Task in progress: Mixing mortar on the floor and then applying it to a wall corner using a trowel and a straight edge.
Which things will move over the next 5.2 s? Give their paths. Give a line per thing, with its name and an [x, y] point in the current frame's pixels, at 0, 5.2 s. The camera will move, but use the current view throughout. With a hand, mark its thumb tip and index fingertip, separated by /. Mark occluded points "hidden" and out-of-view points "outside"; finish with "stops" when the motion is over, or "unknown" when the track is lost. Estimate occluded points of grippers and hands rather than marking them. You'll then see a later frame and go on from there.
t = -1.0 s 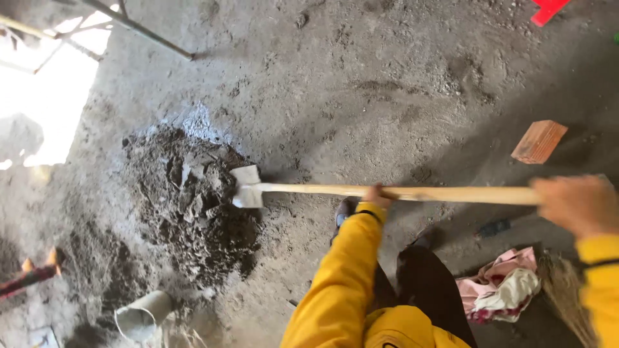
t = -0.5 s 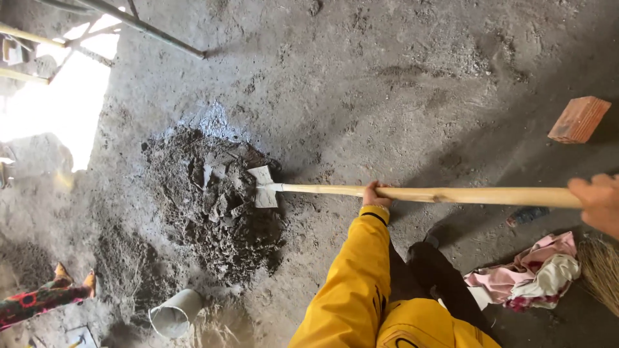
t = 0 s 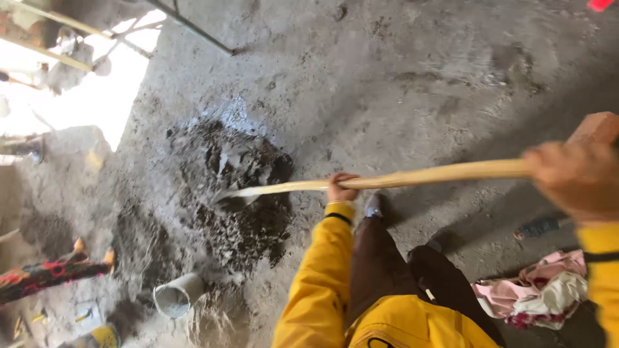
long wooden-handled shovel: [348, 184] [409, 189]
left hand: [338, 173]/[338, 177] [423, 177]/[420, 181]

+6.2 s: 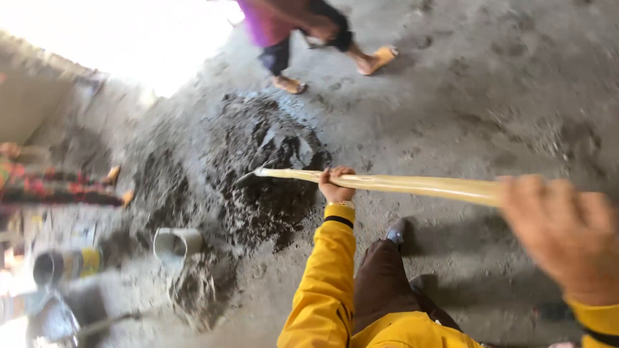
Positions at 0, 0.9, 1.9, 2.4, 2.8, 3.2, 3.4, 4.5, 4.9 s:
long wooden-handled shovel: [343, 180] [250, 236] [236, 189] [200, 264] [245, 272] [143, 294] [133, 274] [136, 286] [130, 335]
left hand: [329, 172]/[330, 178] [264, 199]/[268, 207] [231, 176]/[231, 181] [247, 215]/[249, 222] [230, 257]/[231, 262] [190, 232]/[194, 237] [184, 216]/[187, 223] [182, 233]/[183, 235] [179, 265]/[180, 272]
right hand: [520, 204]/[514, 186] [347, 294]/[341, 280] unknown

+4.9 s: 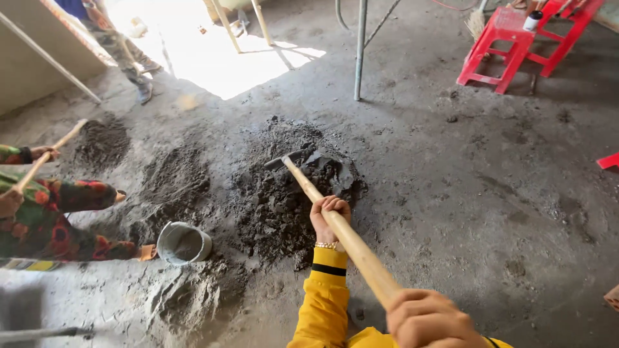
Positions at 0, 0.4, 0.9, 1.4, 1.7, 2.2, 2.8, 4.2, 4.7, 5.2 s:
long wooden-handled shovel: [334, 218] [345, 198] [328, 140] [355, 123] [372, 135] [387, 139] [405, 117] [387, 138] [396, 124] [370, 104]
left hand: [322, 197]/[320, 204] [338, 180]/[335, 189] [331, 140]/[329, 147] [362, 124]/[359, 129] [376, 138]/[375, 140] [383, 144]/[386, 143] [383, 124]/[383, 128] [371, 138]/[371, 142] [368, 140]/[365, 145] [355, 94]/[354, 100]
right hand: outside [438, 309]/[441, 317] [405, 96]/[405, 85] [496, 53]/[491, 45] [534, 89]/[526, 83] [551, 101]/[543, 96] [551, 44]/[547, 39] [600, 135]/[588, 143] [588, 98]/[575, 98] unknown

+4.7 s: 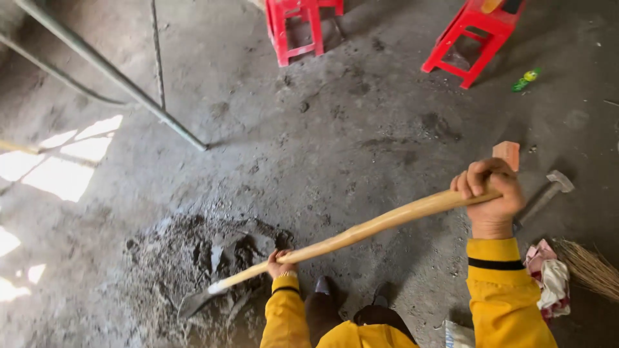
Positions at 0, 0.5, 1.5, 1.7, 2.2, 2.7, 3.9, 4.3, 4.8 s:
long wooden-handled shovel: [305, 253] [249, 230] [277, 295] [325, 336] [322, 323] [286, 277] [387, 272] [401, 263] [398, 268]
left hand: [274, 246]/[276, 253] [222, 232]/[226, 238] [247, 289]/[252, 293] [260, 303]/[268, 303] [266, 275]/[276, 281] [255, 231]/[259, 239] [349, 255]/[350, 262] [367, 248]/[372, 251] [388, 252]/[393, 255]

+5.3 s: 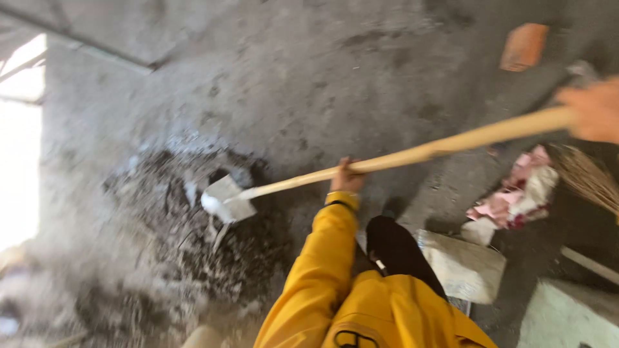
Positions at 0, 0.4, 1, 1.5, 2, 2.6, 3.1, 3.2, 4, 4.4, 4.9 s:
long wooden-handled shovel: [358, 167] [351, 186] [350, 201] [225, 191] [229, 206] [228, 183] [270, 173] [275, 162] [446, 210] outside outside
left hand: [346, 156]/[352, 159] [326, 175]/[330, 178] [333, 185]/[333, 192] [200, 198]/[204, 195] [196, 215]/[206, 211] [187, 193]/[201, 183] unknown
right hand: [571, 123]/[560, 107] [512, 164]/[511, 161] [529, 187]/[538, 188] [339, 191]/[330, 203] [318, 286]/[302, 311] [301, 119]/[291, 52] [412, 64]/[433, 23] [466, 45]/[494, 5] outside outside unknown

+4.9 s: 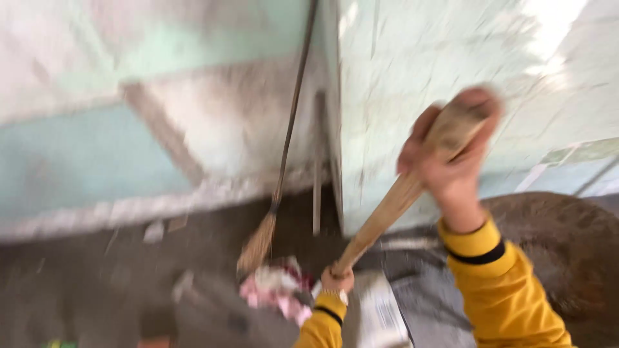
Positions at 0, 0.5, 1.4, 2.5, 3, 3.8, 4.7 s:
long wooden-handled shovel: [350, 256] [340, 198] [342, 162] [347, 175] [347, 175] hidden hidden
aluminium straight edge: [317, 169] [317, 169] [317, 169] [317, 169] [317, 169] [328, 162] [235, 155]
left hand: [333, 263]/[335, 261] [329, 215]/[338, 215] [339, 183]/[346, 185] [269, 198]/[276, 194] [248, 172]/[252, 170] [277, 128]/[284, 131] [217, 147]/[209, 135]
right hand: [411, 145]/[463, 99] [341, 118]/[360, 102] [338, 112]/[342, 100] [293, 120]/[288, 109] [303, 116]/[306, 111] [323, 125]/[332, 123] [188, 126]/[187, 116]

